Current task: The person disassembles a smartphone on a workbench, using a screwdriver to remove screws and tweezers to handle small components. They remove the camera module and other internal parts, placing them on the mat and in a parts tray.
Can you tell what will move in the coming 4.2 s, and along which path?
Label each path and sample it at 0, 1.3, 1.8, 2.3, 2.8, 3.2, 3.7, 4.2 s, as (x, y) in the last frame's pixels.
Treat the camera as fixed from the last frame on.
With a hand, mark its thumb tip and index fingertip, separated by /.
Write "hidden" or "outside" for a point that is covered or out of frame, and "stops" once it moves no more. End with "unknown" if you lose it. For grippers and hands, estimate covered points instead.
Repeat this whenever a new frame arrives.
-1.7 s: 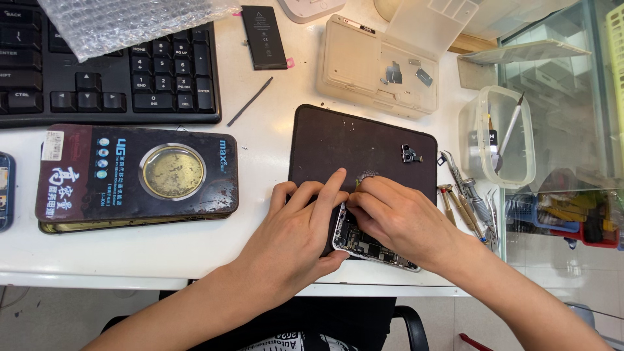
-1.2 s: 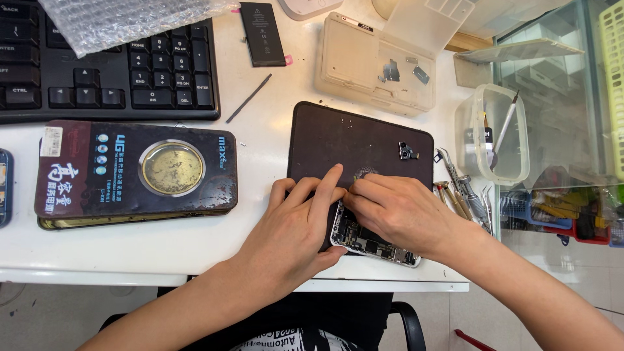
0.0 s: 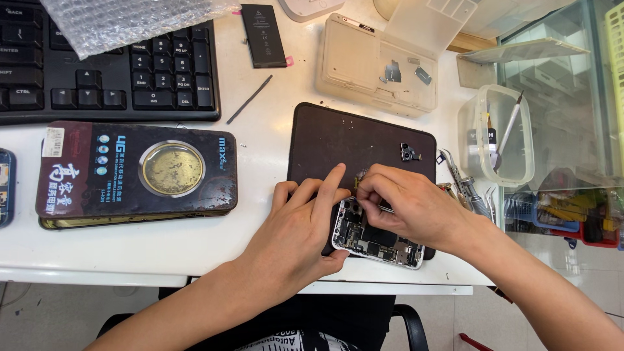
opened white smartphone: (378, 234) (393, 231) (396, 239) (396, 239) (396, 239) (396, 239) (396, 239) (388, 229)
black camera module: (409, 152) (409, 152) (409, 152) (409, 152) (407, 164) (444, 218) (403, 209) (364, 208)
left hand: (342, 261)/(338, 171) (352, 258)/(353, 174) (354, 216)/(364, 165) (401, 177)/(401, 145) (403, 174)/(398, 156) (444, 228)/(462, 204) (380, 230)/(390, 191) (349, 241)/(352, 209)
right hand: (364, 209)/(365, 197) (471, 257)/(477, 243) (475, 262)/(482, 250) (492, 247)/(499, 236) (491, 248)/(499, 240) (451, 236)/(452, 209) (418, 223)/(428, 213) (370, 228)/(375, 215)

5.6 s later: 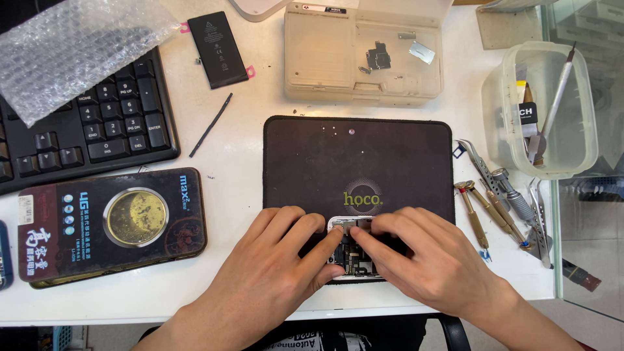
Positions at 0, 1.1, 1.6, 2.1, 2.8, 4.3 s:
black camera module: (346, 228) (346, 233) (344, 236) (342, 239) (340, 238) (354, 242)
left hand: (341, 278)/(339, 236) (343, 279)/(337, 236) (341, 279)/(334, 237) (342, 278)/(334, 237) (342, 279)/(335, 238) (338, 301)/(346, 240)
right hand: (378, 258)/(362, 232) (364, 274)/(365, 260) (365, 275)/(364, 266) (374, 273)/(366, 260) (362, 278)/(360, 264) (369, 276)/(362, 259)

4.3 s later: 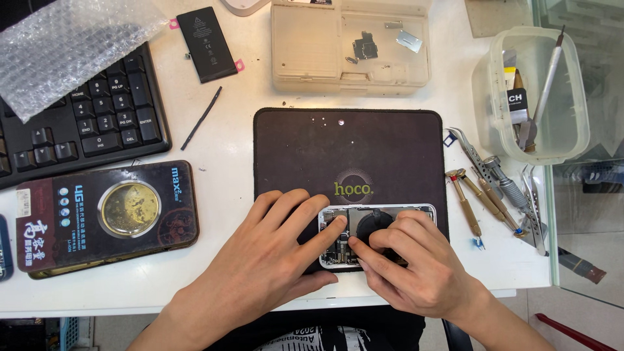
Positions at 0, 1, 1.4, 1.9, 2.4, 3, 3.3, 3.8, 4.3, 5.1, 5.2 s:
opened white smartphone: (377, 236) (378, 235) (378, 234) (378, 233) (379, 232) (377, 221) (377, 209) (355, 228) (363, 225) stops
black camera module: (339, 219) (337, 217) (373, 179) stops
left hand: (332, 285)/(338, 225) (337, 278)/(340, 223) (331, 280)/(342, 232) (329, 276)/(334, 203) (328, 273)/(333, 205) (330, 268)/(329, 222) (329, 263)/(323, 238) (340, 273)/(319, 212) (344, 264)/(321, 225) (332, 257)/(317, 235) (333, 256)/(318, 236)
right hand: (362, 261)/(355, 244) (445, 249)/(446, 236) (430, 253)/(430, 239) (377, 275)/(364, 261) (383, 276)/(395, 207) (375, 258)/(398, 194) (364, 246)/(409, 192) (379, 268)/(401, 211) (522, 205)/(534, 183) (481, 203)/(496, 181) (510, 194)/(521, 177)

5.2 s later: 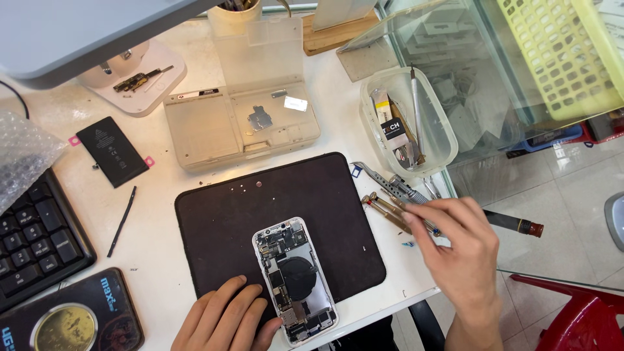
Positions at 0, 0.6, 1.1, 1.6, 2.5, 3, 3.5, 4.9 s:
gold screwdriver with blue band: (408, 217) (408, 217) (408, 217) (416, 214) (327, 108) (320, 118) (318, 121) (338, 296)
thick gray metal screwdriver: (414, 196) (414, 196) (444, 215) (428, 206) stops
left hand: (278, 318)/(260, 301) (274, 311)/(257, 298) (275, 308)/(260, 296) (275, 309)/(260, 295) (276, 315)/(259, 301) (277, 315)/(260, 301) (278, 317)/(261, 303) (286, 322)/(276, 317)
right hand: (409, 216)/(412, 200) (397, 221)/(395, 204) (433, 212)/(431, 197) (428, 226)/(429, 215) (315, 111)/(332, 76) (310, 123)/(318, 90) (309, 127)/(313, 97) (332, 295)/(358, 255)

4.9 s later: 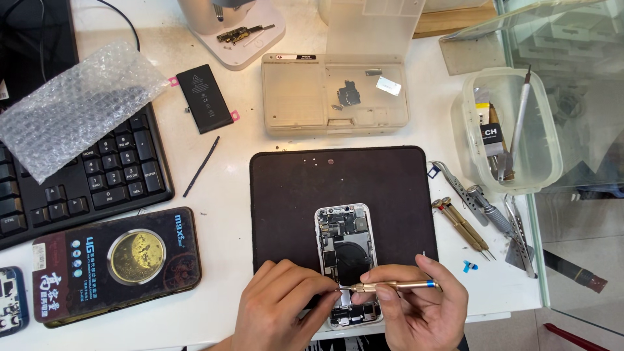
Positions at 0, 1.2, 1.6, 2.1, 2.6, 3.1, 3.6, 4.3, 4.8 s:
gold screwdriver with blue band: (392, 286) (391, 282) (390, 284) (419, 293) (407, 228) (409, 227) (412, 223) (438, 226) (460, 225)
left hand: (335, 297)/(328, 290) (335, 294)/(329, 285) (336, 295)/(328, 285) (336, 299)/(326, 275) (332, 292)/(326, 267) (327, 293)/(321, 264) (338, 290)/(326, 243) (310, 293)/(321, 270) (352, 328)/(356, 295)
right hand: (387, 283)/(425, 251) (386, 281)/(420, 248) (385, 282)/(420, 248) (411, 294)/(430, 273) (401, 237)/(426, 197) (403, 238)/(420, 198) (407, 235)/(427, 196) (425, 231)/(463, 196) (441, 226)/(491, 201)

